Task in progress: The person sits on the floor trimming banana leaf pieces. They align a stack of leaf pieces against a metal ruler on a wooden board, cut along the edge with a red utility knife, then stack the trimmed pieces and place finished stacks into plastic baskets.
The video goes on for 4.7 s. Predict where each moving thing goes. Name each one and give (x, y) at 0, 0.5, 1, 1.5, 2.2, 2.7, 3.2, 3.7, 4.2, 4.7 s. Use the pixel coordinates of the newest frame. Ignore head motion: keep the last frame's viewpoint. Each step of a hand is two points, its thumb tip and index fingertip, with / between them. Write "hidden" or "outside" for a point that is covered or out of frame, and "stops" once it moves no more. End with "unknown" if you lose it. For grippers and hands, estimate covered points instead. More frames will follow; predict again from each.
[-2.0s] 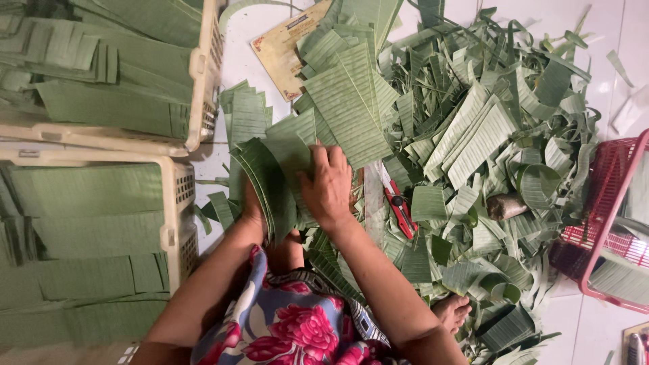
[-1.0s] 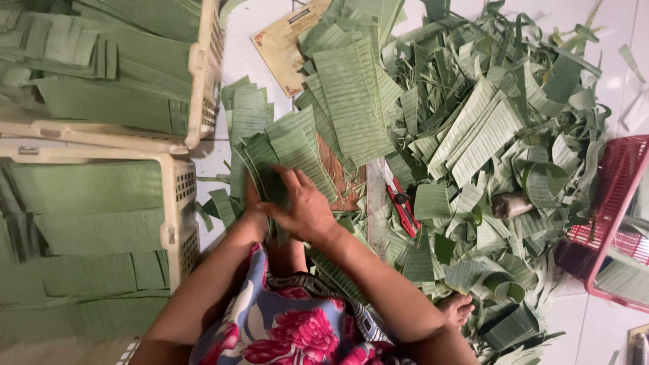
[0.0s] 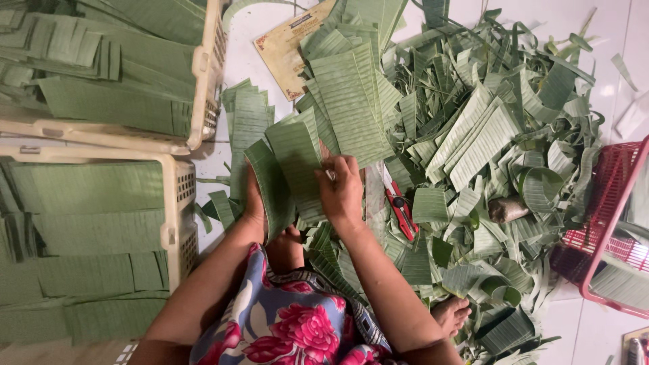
small stack of banana leaf pieces: (284, 177) (285, 178) (293, 168) (267, 169) (255, 154) (252, 146) stops
thick stack of tapered banana leaf pieces: (474, 137) (474, 137) (474, 137) (474, 137) (474, 137) (474, 137) (462, 155) (472, 166) (457, 180) (392, 176)
left hand: (247, 158)/(284, 150) (247, 158)/(286, 149) (286, 164)/(293, 160) (264, 158)/(268, 153) (235, 155)/(226, 137) (249, 165)/(198, 145) (278, 175)/(250, 143) (290, 177)/(266, 145) (319, 162)/(321, 154) (322, 128)/(326, 119)
right hand: (320, 172)/(326, 164) (337, 145)/(339, 139) (298, 178)/(322, 156) (279, 197)/(307, 149) (259, 156)/(279, 132) (432, 123)/(458, 110) (461, 156)/(455, 129) (488, 172)/(468, 156) (495, 186)/(489, 182) (400, 201)/(418, 192)

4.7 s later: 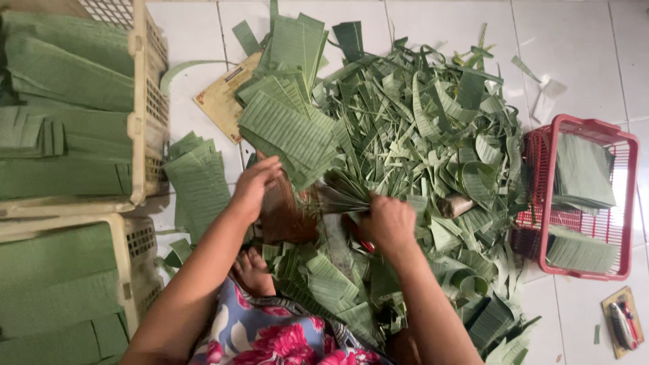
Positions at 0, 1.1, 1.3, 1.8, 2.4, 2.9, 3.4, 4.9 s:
thick stack of tapered banana leaf pieces: (347, 195) (285, 205) (291, 210) (301, 212) (294, 209) (288, 208) (247, 218) (246, 236)
left hand: (273, 163)/(277, 155) (288, 222)/(277, 167) (286, 221)/(289, 195) (284, 214)/(285, 199) (268, 212)/(268, 186) (254, 198)/(260, 184) (252, 194)/(283, 191) (248, 207)/(277, 198)
right hand: (358, 216)/(373, 205) (307, 222)/(306, 200) (311, 231)/(316, 188) (330, 232)/(342, 208) (321, 235)/(330, 210) (317, 235)/(318, 216) (261, 283)/(266, 247) (279, 241)/(283, 206)

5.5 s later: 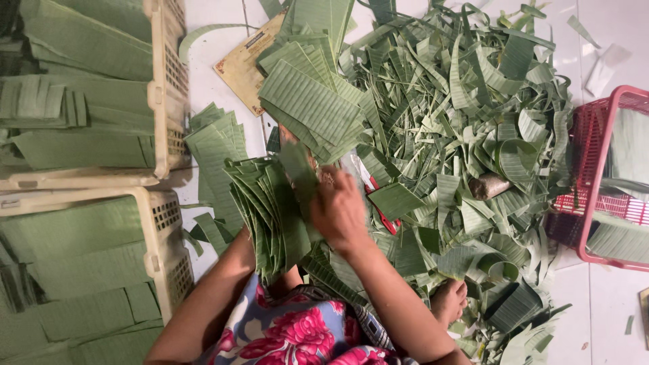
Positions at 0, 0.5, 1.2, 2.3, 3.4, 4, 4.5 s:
thick stack of tapered banana leaf pieces: (266, 213) (275, 207) (276, 208) (285, 205) (276, 201) stops
narrow pale banana leaf piece: (300, 174) (420, 126) stops
dark banana leaf piece: hidden (307, 181) (448, 138) stops
pale tapered banana leaf piece: hidden hidden (310, 189) hidden (429, 154) stops
left hand: (275, 179)/(295, 171) (276, 175)/(299, 166) (279, 175)/(296, 171) (270, 180)/(292, 175) (274, 177)/(298, 171) (283, 179)/(300, 173) (269, 163)/(295, 148)
right hand: (316, 196)/(318, 190) (304, 216)/(334, 163) (332, 196)/(327, 183) (391, 172)/(397, 161) (293, 215)/(302, 190) (305, 205)/(304, 184) (293, 223)/(304, 190)

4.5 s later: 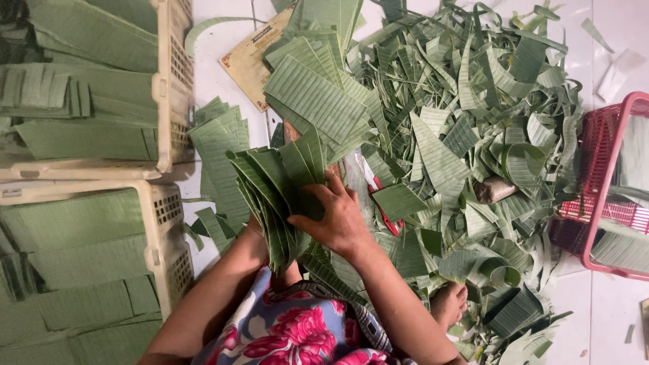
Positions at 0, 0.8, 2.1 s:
dark tapered banana leaf piece: (304, 167) (392, 198) (398, 184)
left hand: (272, 160)/(299, 145) (262, 174)/(291, 166) (266, 175)/(285, 167)
right hand: (295, 221)/(307, 187) (407, 172)/(422, 160) (295, 209)/(298, 196)

